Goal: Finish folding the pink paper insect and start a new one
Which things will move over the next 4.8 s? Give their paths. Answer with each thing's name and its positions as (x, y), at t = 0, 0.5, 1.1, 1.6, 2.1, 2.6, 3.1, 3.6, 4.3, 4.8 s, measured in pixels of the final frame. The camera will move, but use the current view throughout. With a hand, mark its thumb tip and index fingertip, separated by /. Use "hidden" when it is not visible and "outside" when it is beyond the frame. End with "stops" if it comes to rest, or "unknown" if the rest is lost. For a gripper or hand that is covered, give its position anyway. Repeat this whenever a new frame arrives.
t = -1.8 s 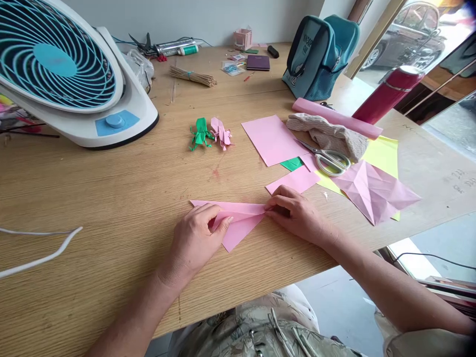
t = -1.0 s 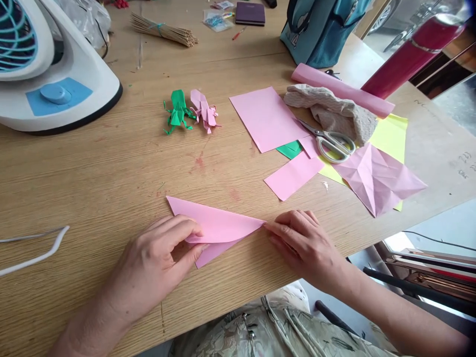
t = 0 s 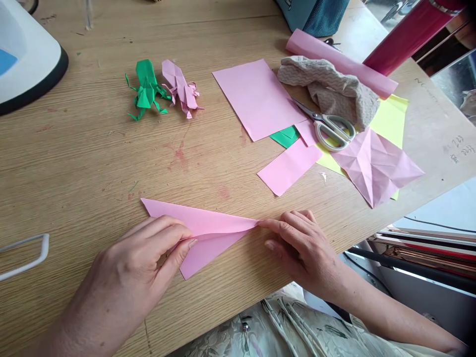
left hand: (187, 241)/(194, 245) (185, 222)/(176, 241) (182, 217)/(181, 229) (182, 217)/(182, 228) (184, 215)/(188, 214) (218, 225)/(213, 225) (242, 222)/(239, 222) (237, 220)/(237, 225) stops
right hand: (269, 244)/(257, 228) (261, 229)/(260, 227) (256, 223)/(261, 228) (256, 222)/(262, 230) (256, 221)/(264, 231) (255, 222)/(265, 229) (254, 221)/(266, 230) (271, 224)/(268, 227) (267, 221)/(264, 225) (265, 220)/(266, 227)

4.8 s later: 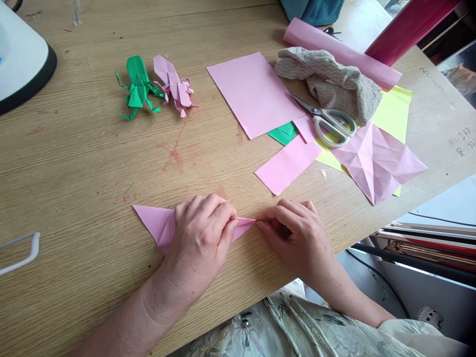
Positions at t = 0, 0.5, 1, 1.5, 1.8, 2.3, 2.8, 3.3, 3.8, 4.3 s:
left hand: (233, 217)/(234, 225) (235, 216)/(234, 225) (239, 219)/(234, 226) (239, 218)/(234, 227) (239, 218)/(235, 226) (239, 218)/(234, 227) (238, 218)/(234, 226) (237, 218)/(234, 226) (230, 218)/(226, 224) (219, 215)/(215, 220)
right hand: (262, 220)/(264, 227) (267, 224)/(261, 227) (262, 248)/(248, 224) stops

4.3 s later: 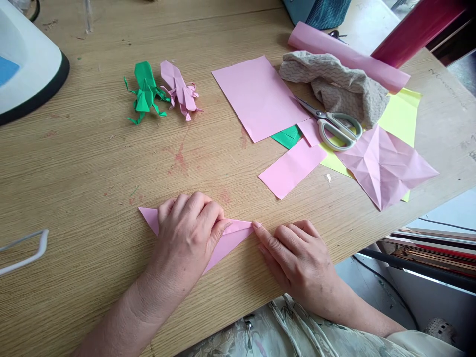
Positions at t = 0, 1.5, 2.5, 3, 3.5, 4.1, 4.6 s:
left hand: (223, 218)/(219, 223) (228, 218)/(218, 221) (188, 217)/(185, 223) (187, 217)/(184, 216) (196, 238)/(203, 230) (233, 270)/(234, 221) (234, 274)/(230, 220)
right hand: (265, 247)/(254, 225) (257, 255)/(243, 231) (249, 248)/(237, 225) (249, 249)/(238, 227) (250, 247)/(235, 231) (249, 252)/(241, 242) (255, 255)/(244, 242)

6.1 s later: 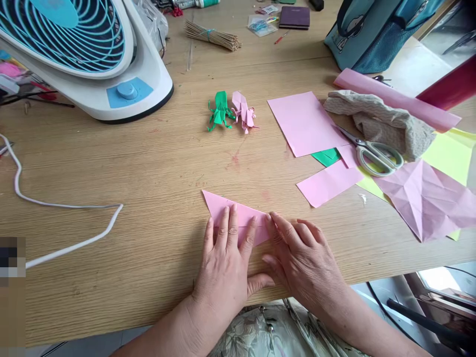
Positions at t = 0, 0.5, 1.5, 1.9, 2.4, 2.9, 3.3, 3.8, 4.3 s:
pink folded paper triangle: (238, 220) (237, 224) (235, 218) (238, 219) (243, 223) (241, 222) (243, 226) (243, 228) (243, 230)
left hand: (275, 276)/(256, 216) (247, 269)/(221, 218) (279, 278)/(275, 221) (282, 279)/(278, 220) (239, 251)/(220, 206) (234, 244)/(223, 206) (233, 245)/(219, 207) (231, 244)/(217, 209) (228, 244)/(208, 210)
right hand: (266, 250)/(267, 233) (268, 250)/(267, 227) (266, 255)/(276, 214) (277, 255)/(287, 216) (281, 245)/(286, 218) (275, 240)/(275, 225) (275, 248)/(273, 223) (277, 249)/(275, 224) (285, 256)/(284, 234)

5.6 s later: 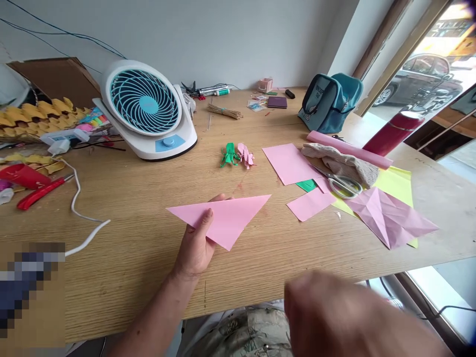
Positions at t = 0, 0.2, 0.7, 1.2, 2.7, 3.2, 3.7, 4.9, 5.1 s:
pink folded paper triangle: (223, 218) (230, 222) (259, 228) (256, 238) (251, 239) (253, 239) (253, 243) (259, 242) (260, 234)
left hand: (213, 207)/(222, 197) (215, 209)/(223, 198) (212, 208)/(218, 199) (250, 229)/(245, 231) (245, 227)/(243, 227) (248, 225)/(257, 227) (246, 234)/(262, 236) (254, 243)/(261, 230) (253, 242)/(250, 220)
right hand: (288, 277)/(273, 284) (273, 210)/(273, 209) (272, 213)/(269, 218) (262, 226)/(264, 226) (263, 228)/(260, 227) (268, 227)/(258, 226) (274, 233)/(256, 234) (262, 237)/(259, 231) (269, 227)/(268, 223)

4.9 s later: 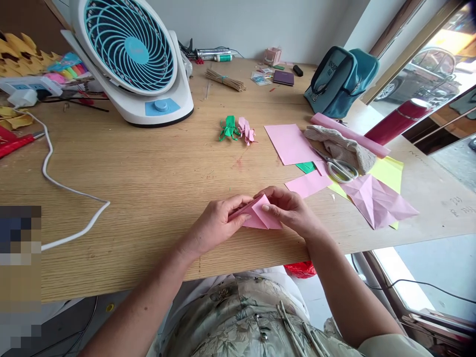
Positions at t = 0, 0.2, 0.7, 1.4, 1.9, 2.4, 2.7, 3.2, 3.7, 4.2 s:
pink folded paper triangle: (257, 214) (259, 206) (261, 203) (255, 203) (250, 209) (247, 212) (244, 212) (240, 218) stops
left hand: (251, 215)/(260, 203) (251, 213)/(249, 193) (243, 205)/(245, 188) (236, 193)/(237, 189) (235, 195)/(240, 195) (233, 199)/(238, 197) (237, 199)/(237, 196) (238, 199)/(240, 198) (233, 198)/(241, 199) (237, 199)/(240, 198)
right hand: (262, 208)/(258, 203) (270, 198)/(268, 197) (271, 200)/(273, 191) (267, 206)/(266, 197) (251, 205)/(253, 203) (249, 202)/(253, 206) (247, 206)/(251, 209) (244, 209)/(249, 213) (245, 203)/(247, 206) (244, 204)/(246, 207)

